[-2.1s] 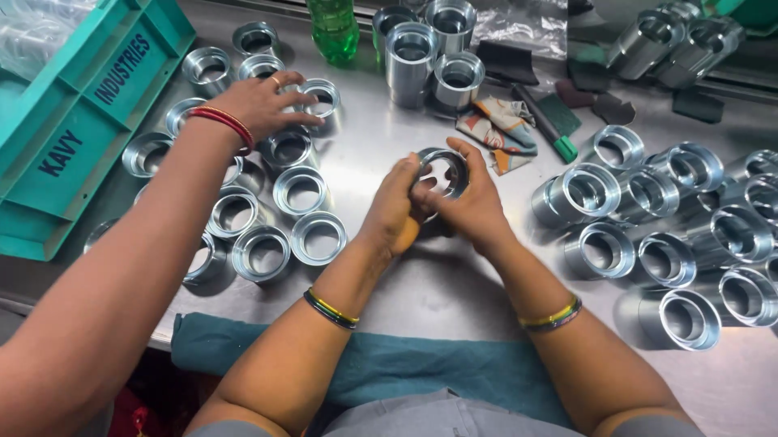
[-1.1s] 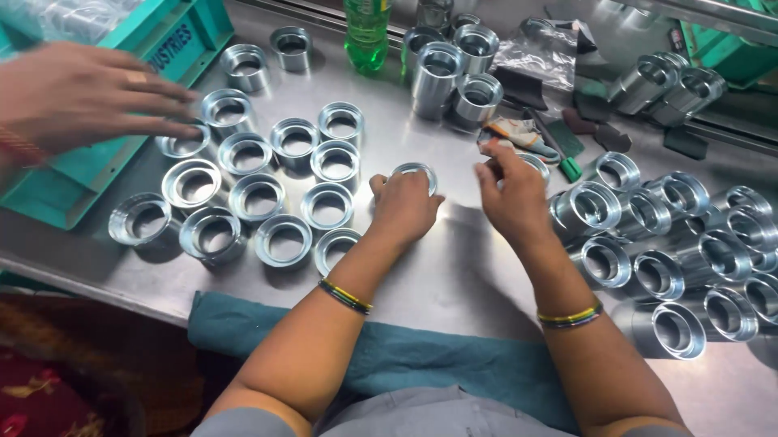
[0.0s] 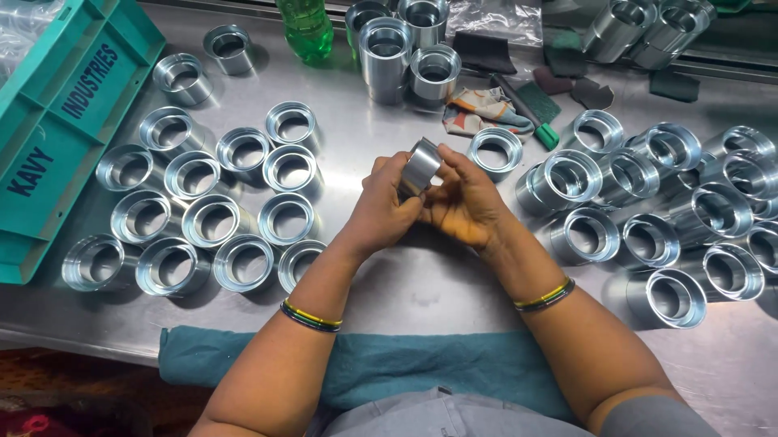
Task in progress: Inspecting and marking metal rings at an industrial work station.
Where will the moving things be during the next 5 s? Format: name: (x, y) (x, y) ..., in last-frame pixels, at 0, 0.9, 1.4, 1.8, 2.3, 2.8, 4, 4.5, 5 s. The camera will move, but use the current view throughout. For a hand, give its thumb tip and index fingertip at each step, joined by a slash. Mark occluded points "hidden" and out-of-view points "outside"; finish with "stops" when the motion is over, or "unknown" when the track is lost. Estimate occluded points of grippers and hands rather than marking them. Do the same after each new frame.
shiny metal ring: (421, 165) (473, 202) (495, 191) stops
shiny metal ring: (292, 171) (312, 158) (376, 140) (409, 162) (410, 157) (401, 157) (508, 126) (509, 125) (505, 134)
shiny metal ring: (292, 126) (292, 126) (292, 126) (292, 126) (292, 126) (292, 126) (360, 172) (374, 144) (410, 159)
left hand: (420, 196)/(419, 158) (362, 143)/(318, 149) (386, 155)/(379, 139) (400, 192)/(404, 146) (403, 186)/(408, 141) (404, 188)/(399, 141) (387, 192)/(369, 182) (391, 164)/(383, 150) (402, 195)/(411, 146)
right hand: (443, 148)/(415, 153) (472, 227)/(482, 215) (387, 166)/(396, 132) (426, 132)/(396, 138) (423, 137)/(406, 131) (412, 140)/(401, 127) (475, 154)/(494, 151) (459, 143)/(480, 124) (430, 133)/(395, 146)

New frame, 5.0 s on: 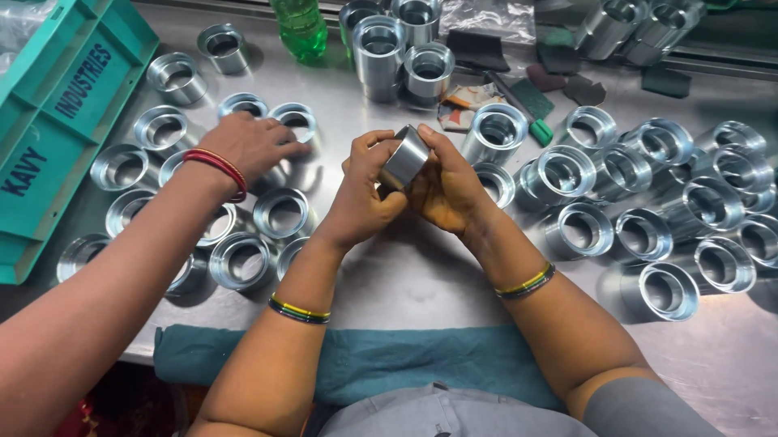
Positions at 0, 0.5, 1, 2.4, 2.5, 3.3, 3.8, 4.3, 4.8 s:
shiny metal ring: (405, 158) (408, 155) (405, 156) (388, 152) (392, 148) (370, 153) (413, 169) (413, 169) (401, 166)
left hand: (397, 195)/(406, 145) (402, 190)/(404, 138) (402, 183)/(398, 138) (417, 187)/(382, 141) (416, 184)/(375, 133) (393, 174)/(376, 147) (414, 202)/(414, 158) (413, 201)/(414, 156) (404, 185)/(405, 156)
right hand: (425, 132)/(390, 145) (419, 139)/(403, 132) (401, 162)/(404, 127) (389, 167)/(383, 148) (385, 162)/(381, 148) (384, 131)/(387, 123) (429, 148)/(408, 139) (435, 142)/(402, 158) (438, 141)/(412, 145)

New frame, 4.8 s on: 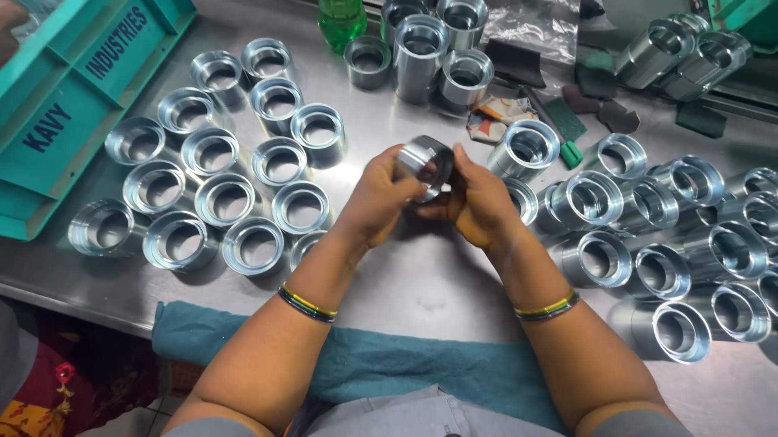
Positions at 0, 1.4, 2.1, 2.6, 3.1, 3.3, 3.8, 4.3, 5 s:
shiny metal ring: (424, 166) (536, 197) stops
shiny metal ring: (319, 131) (421, 149) (415, 150) (417, 150) (397, 158) (410, 169) (479, 152) stops
shiny metal ring: (281, 164) (281, 164) (281, 164) (281, 164) (281, 164) (281, 164) (353, 160) (415, 155) (418, 158)
left hand: (423, 186)/(427, 157) (412, 181)/(417, 137) (410, 183)/(415, 133) (415, 182)/(417, 135) (368, 129)/(381, 147) (360, 134)/(331, 127) (384, 173)/(363, 163) (415, 187)/(417, 153) (417, 190)/(418, 145)
right hand: (464, 146)/(435, 147) (442, 123)/(400, 135) (437, 130)/(406, 134) (439, 124)/(405, 138) (431, 144)/(411, 160) (399, 187)/(417, 169) (397, 182)/(409, 149) (439, 145)/(410, 146) (439, 147)/(416, 132)

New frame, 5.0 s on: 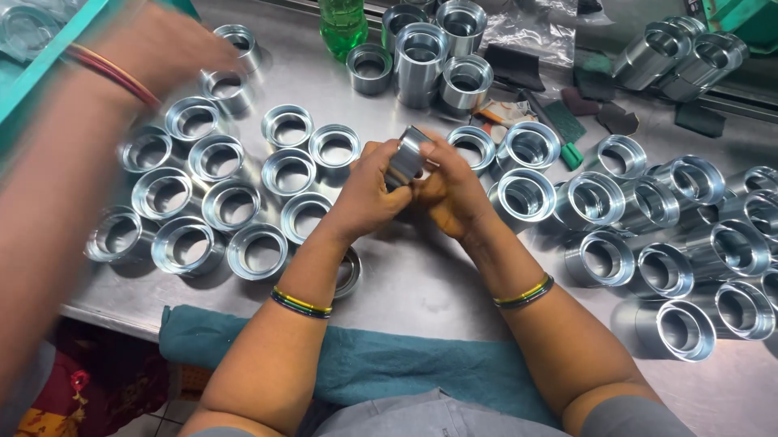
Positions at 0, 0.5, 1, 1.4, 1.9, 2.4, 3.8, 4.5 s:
shiny metal ring: (407, 157) (396, 153) (395, 159) (478, 134) (481, 134) (485, 122) stops
shiny metal ring: (334, 149) (334, 149) (334, 149) (350, 152) (360, 147) (417, 148) (415, 149) (413, 167)
left hand: (410, 188)/(409, 144) (390, 156)/(394, 149) (367, 129)/(363, 130) (380, 181)/(363, 168) (379, 160)/(365, 161) (408, 179)/(409, 150) (415, 183)/(413, 137) (381, 124)/(403, 150)
right hand: (428, 145)/(408, 131) (433, 141)/(409, 155) (394, 186)/(409, 164) (469, 167)/(470, 156) (463, 163)/(466, 136) (447, 134)/(393, 155) (409, 171)/(417, 118) (446, 152)/(429, 166)

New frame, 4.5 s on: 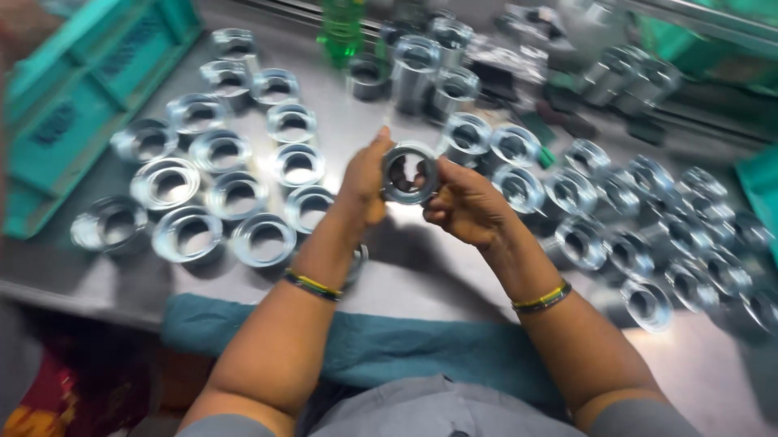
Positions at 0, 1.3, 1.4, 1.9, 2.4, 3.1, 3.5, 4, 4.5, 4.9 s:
shiny metal ring: (410, 172) (580, 234) stops
shiny metal ring: (298, 165) (433, 179) (431, 172) (440, 164) (471, 194) (463, 195) (464, 196) (449, 203) (605, 222) (602, 224)
shiny metal ring: (291, 124) (291, 124) (291, 124) (291, 124) (291, 124) (291, 124) (291, 124) (291, 124) (369, 157) (446, 173)
left hand: (381, 129)/(401, 156) (451, 195)/(435, 181) (450, 186)/(435, 174) (463, 167)/(444, 161) (457, 219)/(460, 183) (457, 224)/(465, 183) (462, 222)/(469, 183) (441, 179)/(457, 186) (408, 183)/(378, 161) (445, 194)/(445, 169)
right hand: (445, 158)/(429, 171) (484, 329)/(500, 325) (508, 333)/(511, 334) (494, 207)/(478, 210) (508, 180)/(450, 202) (486, 182)/(463, 185) (488, 182)/(463, 177) (478, 197)/(460, 197) (583, 245)/(600, 238) (483, 172)/(457, 190)

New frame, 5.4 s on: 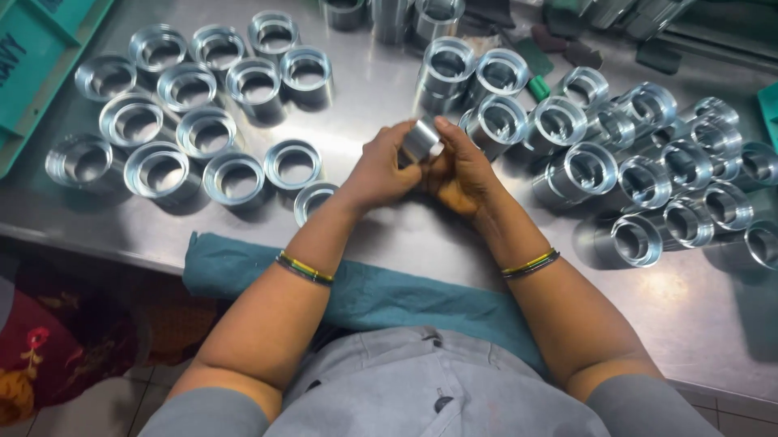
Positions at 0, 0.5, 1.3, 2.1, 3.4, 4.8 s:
shiny metal ring: (421, 141) (435, 131) (411, 171) (532, 194) stops
shiny metal ring: (306, 74) (306, 74) (306, 74) (362, 119) (420, 130) (563, 193)
shiny metal ring: (254, 86) (254, 86) (254, 86) (254, 86) (254, 86) (422, 118)
left hand: (419, 166)/(417, 122) (425, 164)/(429, 121) (394, 118)/(410, 140) (391, 136)/(374, 129) (417, 163)/(426, 110) (427, 145)/(422, 119)
right hand: (441, 120)/(414, 124) (456, 108)/(415, 126) (449, 159)/(425, 172) (419, 138)/(411, 141) (448, 108)/(418, 111) (461, 115)/(420, 155)

